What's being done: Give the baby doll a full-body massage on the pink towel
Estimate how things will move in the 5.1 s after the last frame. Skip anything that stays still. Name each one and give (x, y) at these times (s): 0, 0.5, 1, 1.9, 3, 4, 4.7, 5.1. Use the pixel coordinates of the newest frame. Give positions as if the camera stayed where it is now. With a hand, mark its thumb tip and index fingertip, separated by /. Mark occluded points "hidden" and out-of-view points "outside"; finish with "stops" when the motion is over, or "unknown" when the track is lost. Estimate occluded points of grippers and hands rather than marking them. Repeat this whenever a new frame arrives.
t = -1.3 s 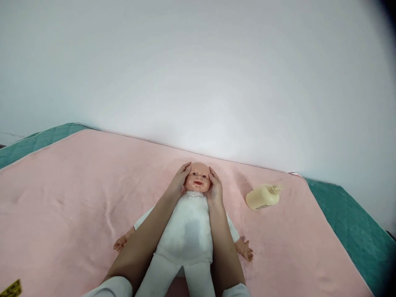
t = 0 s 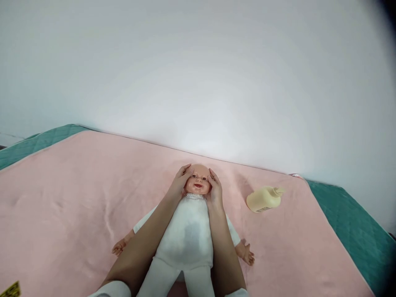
right hand: (207, 175)/(209, 170) (208, 176)/(209, 169) (207, 175)/(210, 169) (198, 193)/(211, 173) (199, 192)/(211, 173) (202, 193)/(211, 173) (199, 192)/(210, 173) (202, 191)/(211, 173)

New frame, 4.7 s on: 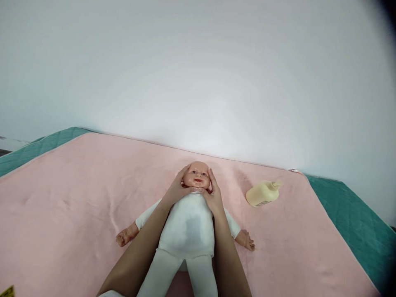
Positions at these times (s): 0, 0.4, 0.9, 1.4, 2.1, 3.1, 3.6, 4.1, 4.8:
left hand: (199, 186)/(190, 165) (197, 186)/(189, 166) (193, 182)/(189, 166) (195, 185)/(188, 166) (198, 187)/(189, 167) (187, 176)/(187, 167) (197, 187)/(186, 166) (197, 185)/(187, 166) (192, 183)/(186, 166)
right hand: (199, 188)/(210, 170) (202, 186)/(211, 170) (207, 186)/(211, 171) (204, 187)/(212, 170) (200, 187)/(210, 169) (204, 185)/(214, 167) (198, 188)/(210, 169) (198, 188)/(207, 171) (204, 185)/(210, 170)

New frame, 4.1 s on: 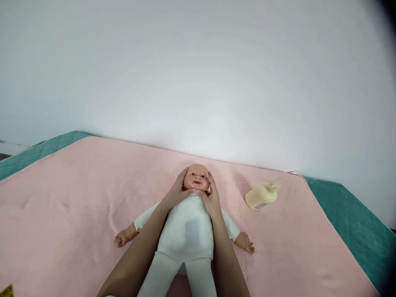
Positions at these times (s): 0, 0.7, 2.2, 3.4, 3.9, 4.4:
right hand: (197, 190)/(206, 173) (203, 187)/(209, 173) (199, 189)/(209, 173) (196, 192)/(210, 172) (198, 191)/(209, 172) (204, 189)/(216, 172)

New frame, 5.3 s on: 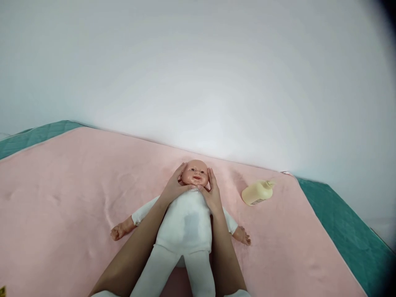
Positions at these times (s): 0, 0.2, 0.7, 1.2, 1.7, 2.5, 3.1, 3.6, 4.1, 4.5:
left hand: (196, 184)/(185, 164) (196, 184)/(186, 164) (191, 181)/(186, 165) (185, 172)/(187, 165) (185, 175)/(186, 167) (147, 232)/(153, 234) (193, 193)/(200, 202) unknown
right hand: (198, 185)/(210, 168) (198, 185)/(210, 169) (202, 184)/(210, 169) (209, 182)/(210, 173) (210, 184)/(212, 173) (222, 250)/(219, 240) (288, 197)/(281, 191) (269, 175)/(263, 172) stops

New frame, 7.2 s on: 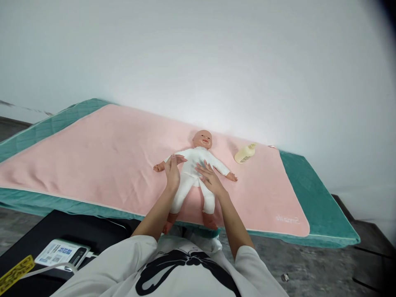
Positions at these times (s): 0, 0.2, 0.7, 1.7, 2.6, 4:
left hand: (174, 154)/(184, 158) (179, 157)/(188, 160) (187, 159)/(193, 164) (204, 182)/(207, 177) (204, 164)/(205, 154) (188, 155)/(190, 149)
right hand: (199, 176)/(195, 169) (197, 175)/(194, 170) (197, 166)/(196, 156) (215, 162)/(216, 157) (219, 166)/(217, 161) (192, 178)/(190, 166)

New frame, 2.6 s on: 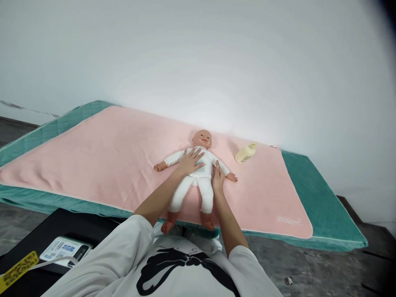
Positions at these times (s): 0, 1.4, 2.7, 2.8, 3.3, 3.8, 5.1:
left hand: (204, 164)/(205, 154) (187, 155)/(189, 149) (195, 169)/(202, 165) (197, 174)/(203, 171) (197, 174)/(206, 169) (195, 161)/(199, 153) (186, 157)/(193, 151)
right hand: (218, 166)/(217, 161) (191, 178)/(190, 166) (204, 162)/(211, 157) (206, 162)/(210, 157) (208, 162)/(209, 157) (208, 163)/(210, 157) (195, 174)/(190, 171)

